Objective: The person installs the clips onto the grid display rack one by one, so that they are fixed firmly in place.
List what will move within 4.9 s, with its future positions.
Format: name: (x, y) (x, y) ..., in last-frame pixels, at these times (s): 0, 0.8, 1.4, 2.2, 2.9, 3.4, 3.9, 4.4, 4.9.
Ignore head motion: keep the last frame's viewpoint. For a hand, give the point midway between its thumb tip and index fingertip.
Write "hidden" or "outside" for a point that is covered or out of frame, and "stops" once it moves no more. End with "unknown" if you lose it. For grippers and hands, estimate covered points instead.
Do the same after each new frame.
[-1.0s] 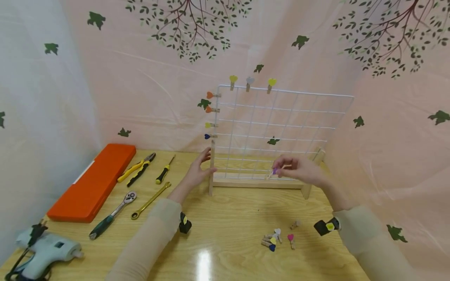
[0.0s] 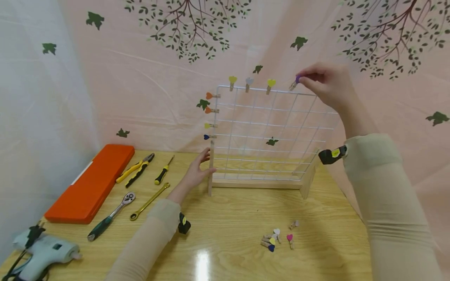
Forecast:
purple heart wooden clip: (295, 83) (288, 88) stops
white heart wooden clip: (271, 237) (271, 237) (271, 237) (271, 237) (266, 228) (274, 188) (294, 130) (309, 88) (306, 91)
right hand: (300, 78) (290, 83) (285, 115) (267, 230) (268, 227) (274, 188) (294, 126) (312, 81) (311, 83)

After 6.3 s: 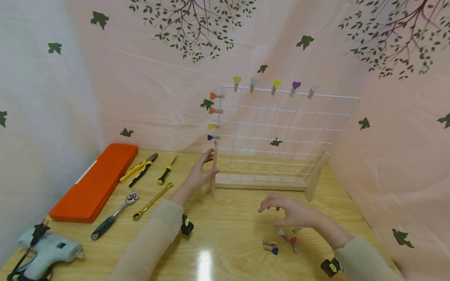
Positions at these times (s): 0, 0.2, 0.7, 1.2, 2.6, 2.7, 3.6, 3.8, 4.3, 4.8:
yellow heart wooden clip: (269, 243) (269, 243) (268, 234) (268, 220) (326, 108) (330, 100) (335, 91) stops
dark blue heart wooden clip: (272, 250) (272, 250) (270, 239) (269, 225) stops
right hand: (265, 219) (266, 237) (267, 236) (267, 221) (323, 110) (329, 100) (337, 84) (335, 87) (334, 86) (302, 137)

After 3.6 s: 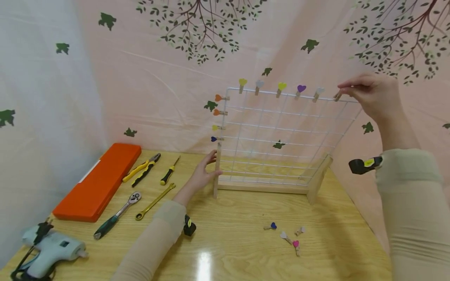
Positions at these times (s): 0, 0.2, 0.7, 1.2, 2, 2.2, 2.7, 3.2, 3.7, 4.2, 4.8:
dark blue heart wooden clip: (271, 226) (271, 226) (271, 226) (271, 226) (271, 226) (271, 226) (272, 226) (278, 205) (318, 158) (354, 108) (360, 97)
right hand: (342, 88) (340, 90) (339, 90) (307, 140) (274, 221) (271, 225) (273, 226) (277, 205) (319, 157) (358, 106) (363, 92)

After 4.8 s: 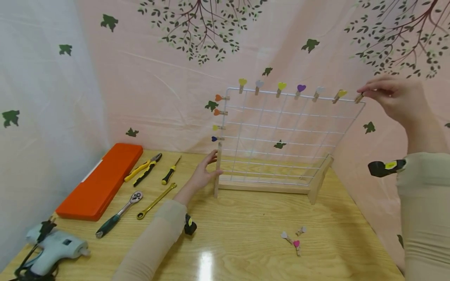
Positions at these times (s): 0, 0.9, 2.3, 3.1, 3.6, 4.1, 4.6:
white heart wooden clip: (302, 231) (302, 231) (301, 231) (302, 217) (323, 171) (354, 133) (364, 116)
right hand: (364, 91) (360, 100) (299, 228) (302, 216) (325, 172) (361, 132) (370, 113)

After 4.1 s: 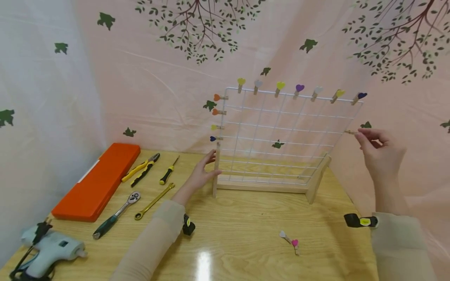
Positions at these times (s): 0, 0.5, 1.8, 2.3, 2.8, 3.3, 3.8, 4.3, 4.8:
white heart wooden clip: (352, 133) (362, 115) stops
white heart wooden clip: (284, 236) (284, 236) (284, 236) (284, 236) (284, 236) (284, 234) (296, 207) (330, 167) (358, 132)
right hand: (359, 132) (368, 113) (315, 173) (293, 218) (281, 233) (283, 234) (294, 207) (332, 166) (365, 131)

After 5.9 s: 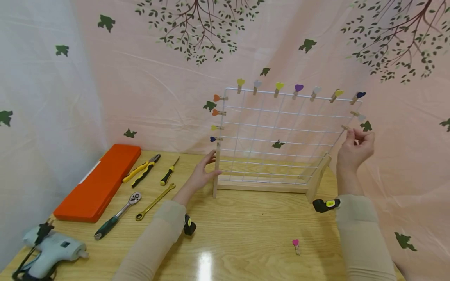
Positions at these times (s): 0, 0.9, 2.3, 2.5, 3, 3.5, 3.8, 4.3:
pink heart wooden clip: (296, 245) (296, 245) (297, 247) (296, 246) (298, 219) (312, 177) (327, 160) (347, 145)
right hand: (353, 128) (324, 163) (297, 248) (297, 247) (296, 221) (311, 177) (331, 160) (350, 143)

